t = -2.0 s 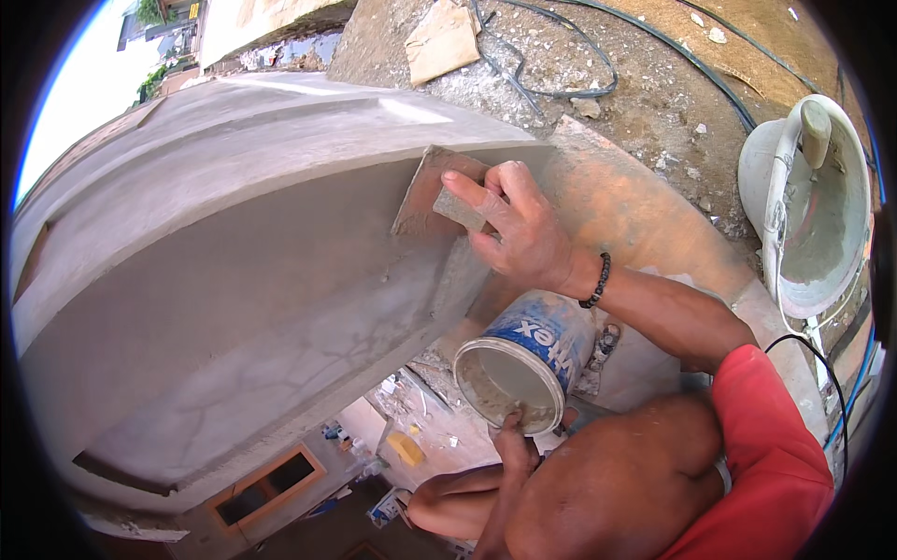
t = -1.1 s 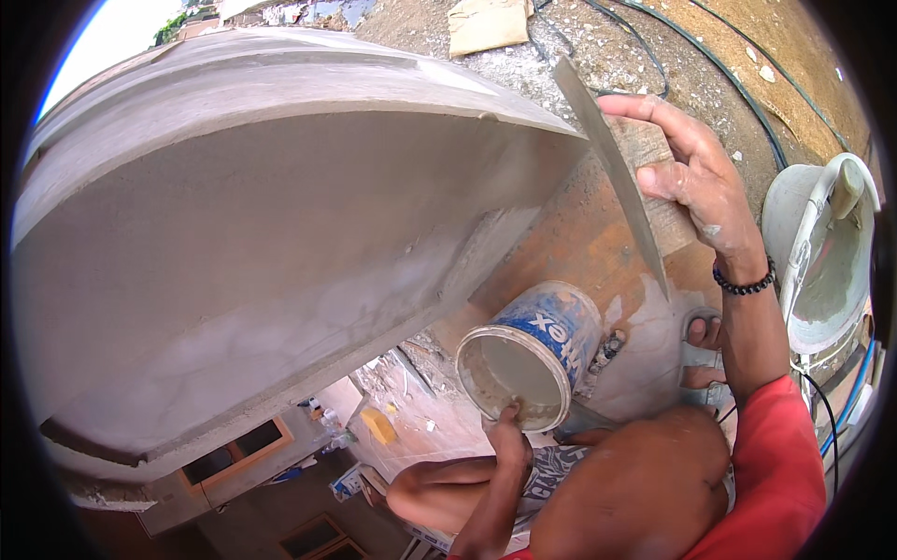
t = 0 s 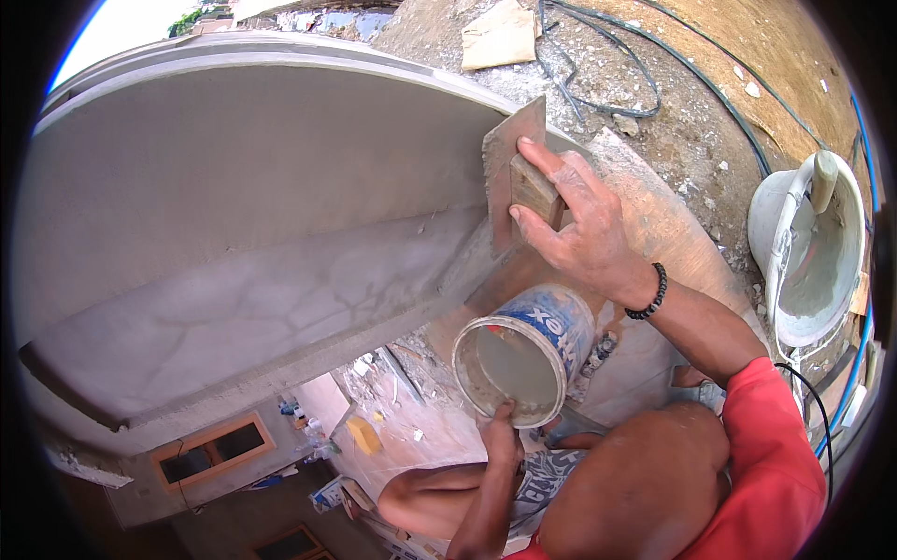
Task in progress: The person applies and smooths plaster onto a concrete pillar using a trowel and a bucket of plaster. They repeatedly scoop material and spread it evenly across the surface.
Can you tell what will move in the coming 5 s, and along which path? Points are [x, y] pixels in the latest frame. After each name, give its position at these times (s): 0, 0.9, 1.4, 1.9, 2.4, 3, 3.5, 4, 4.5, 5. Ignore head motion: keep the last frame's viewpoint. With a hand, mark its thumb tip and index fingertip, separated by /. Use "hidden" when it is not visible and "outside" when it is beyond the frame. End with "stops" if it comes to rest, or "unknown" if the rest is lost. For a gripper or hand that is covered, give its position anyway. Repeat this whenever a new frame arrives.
metal plastering trowel with wooden handle: [524, 182] [521, 242] [540, 122] [564, 187] [530, 202] [484, 131] [557, 189] [545, 210] [531, 225] [565, 205]
right hand: [523, 213]/[525, 136] [539, 271]/[514, 222] [551, 127]/[494, 99] [568, 196]/[570, 140] [530, 229]/[524, 174] [500, 172]/[474, 98] [556, 205]/[559, 153] [541, 233]/[543, 183] [535, 248]/[526, 200] [580, 228]/[557, 184]

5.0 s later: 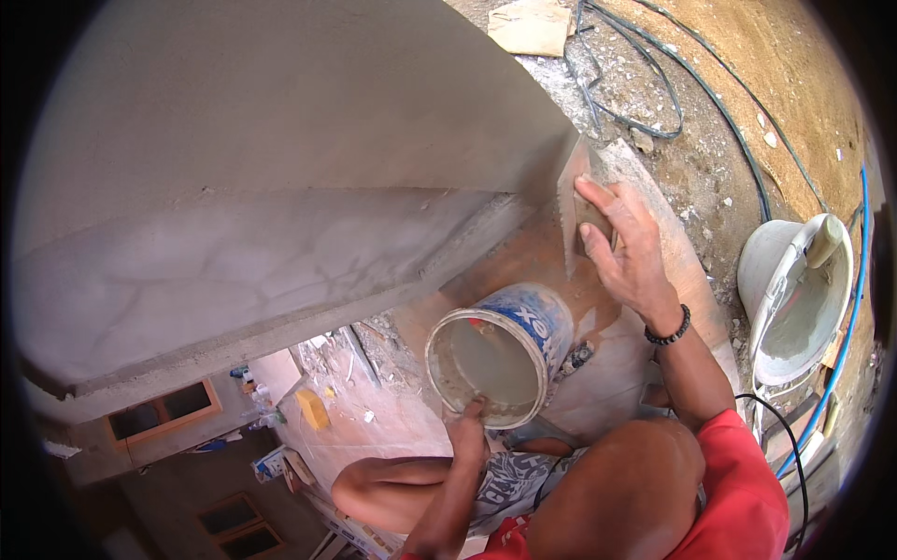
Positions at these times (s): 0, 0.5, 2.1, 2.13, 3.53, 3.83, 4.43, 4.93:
metal plastering trowel with wooden handle: [582, 207] [605, 136] [537, 223] [567, 211] [557, 160] [536, 185] [550, 163] [539, 170]
right hand: [591, 233]/[579, 184] [614, 129]/[565, 93] [555, 253]/[548, 204] [574, 241]/[570, 189] [545, 179]/[575, 131] [524, 207]/[544, 161] [548, 198]/[575, 130] [538, 205]/[562, 142]

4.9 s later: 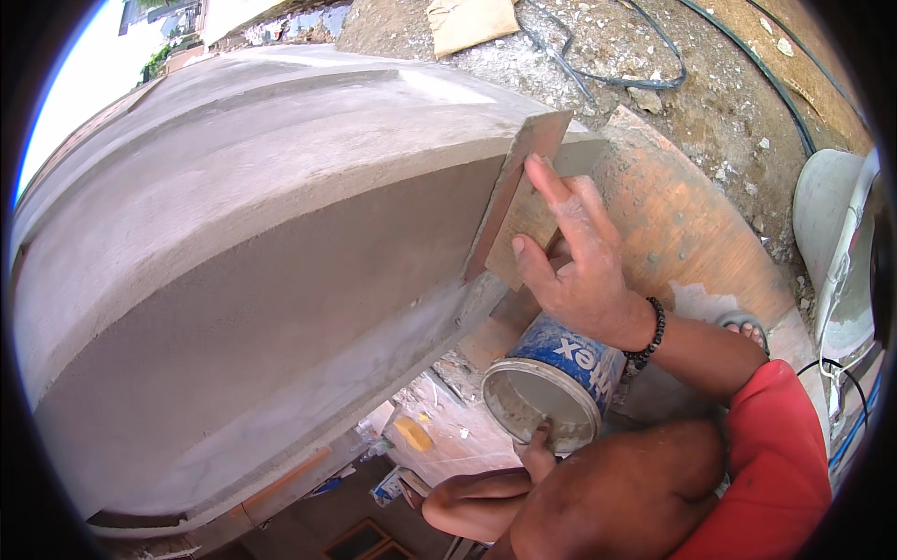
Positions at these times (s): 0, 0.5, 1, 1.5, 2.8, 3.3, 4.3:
metal plastering trowel with wooden handle: [520, 210] [619, 156] [622, 162] [524, 268] [651, 142] [787, 57] [581, 243]
right hand: [534, 247]/[534, 167] [644, 156]/[565, 88] [624, 152]/[594, 91] [535, 274]/[521, 216] [645, 123]/[590, 95] outside [583, 260]/[579, 207]

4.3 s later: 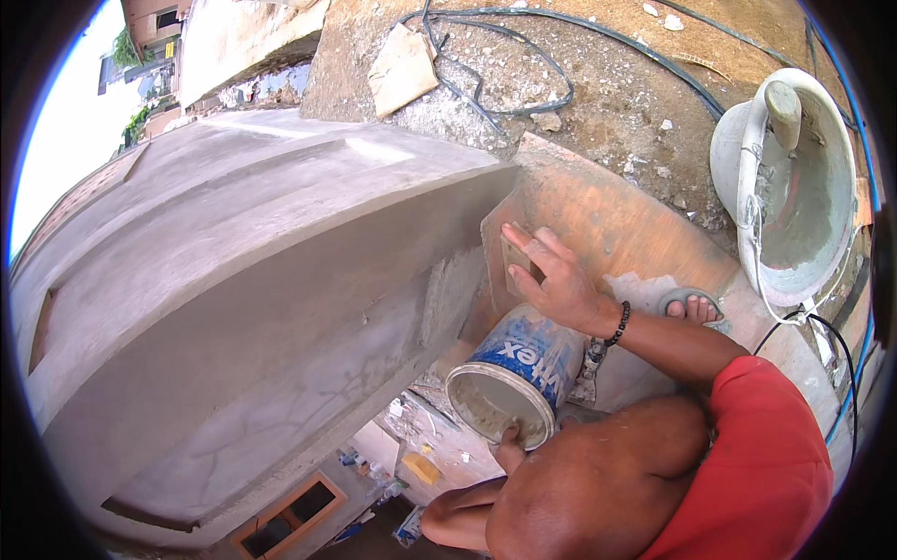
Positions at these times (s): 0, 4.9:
metal plastering trowel with wooden handle: [510, 255] [536, 253]
right hand: [516, 268]/[502, 224] [544, 269]/[542, 216]

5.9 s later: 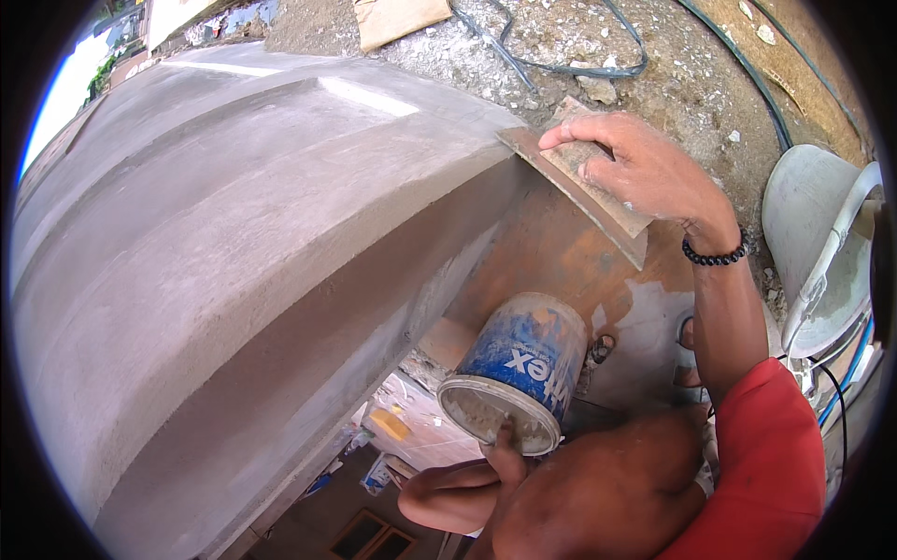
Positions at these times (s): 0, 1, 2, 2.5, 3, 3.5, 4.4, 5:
metal plastering trowel with wooden handle: [586, 189] [506, 196] [491, 270] [502, 255] [456, 258] [351, 286] [593, 146] [582, 160]
right hand: [591, 161]/[554, 137] [525, 200]/[529, 140] [501, 272]/[479, 226] [512, 261]/[490, 215] [480, 291]/[439, 240] [427, 324]/[331, 322] [571, 125]/[529, 112] [599, 143]/[590, 87]

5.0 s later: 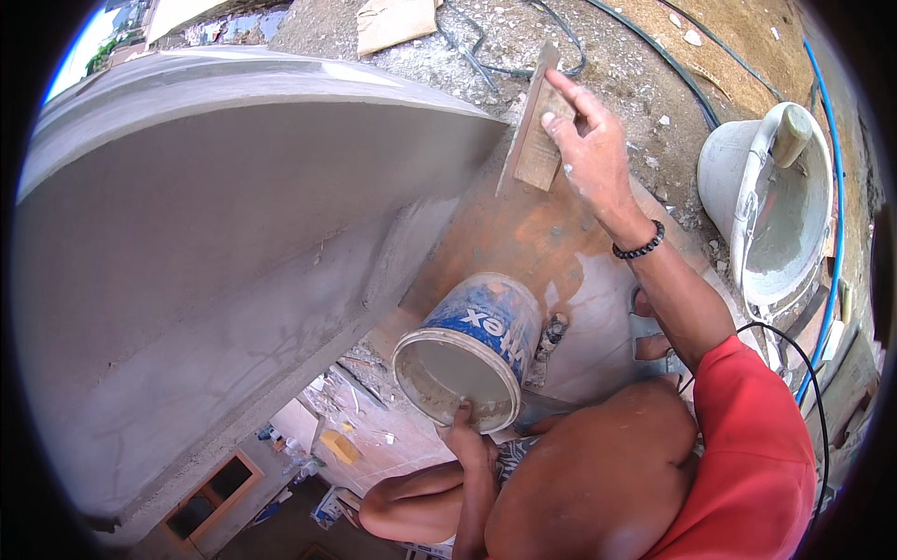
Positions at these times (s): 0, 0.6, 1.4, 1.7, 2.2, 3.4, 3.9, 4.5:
metal plastering trowel with wooden handle: [535, 126] [505, 222] [490, 215] [464, 222] [557, 138] [512, 176] [499, 173] [432, 153]
white plaster bucket with blue label: [469, 353] [460, 359] [463, 371] [465, 373] [471, 377] [467, 374] [467, 379] [468, 382]
left hand: [469, 402]/[443, 391] [454, 412]/[430, 401] [450, 410]/[426, 403] [451, 409]/[428, 403] [453, 415]/[428, 409] [448, 399]/[425, 397] [450, 404]/[429, 401] [454, 405]/[431, 402]
right hand: [549, 111]/[543, 71] [511, 217]/[510, 178] [496, 218]/[501, 183] [478, 225]/[478, 194] [556, 119]/[530, 114] [523, 172]/[525, 136] [502, 197]/[503, 147] [436, 208]/[426, 131]

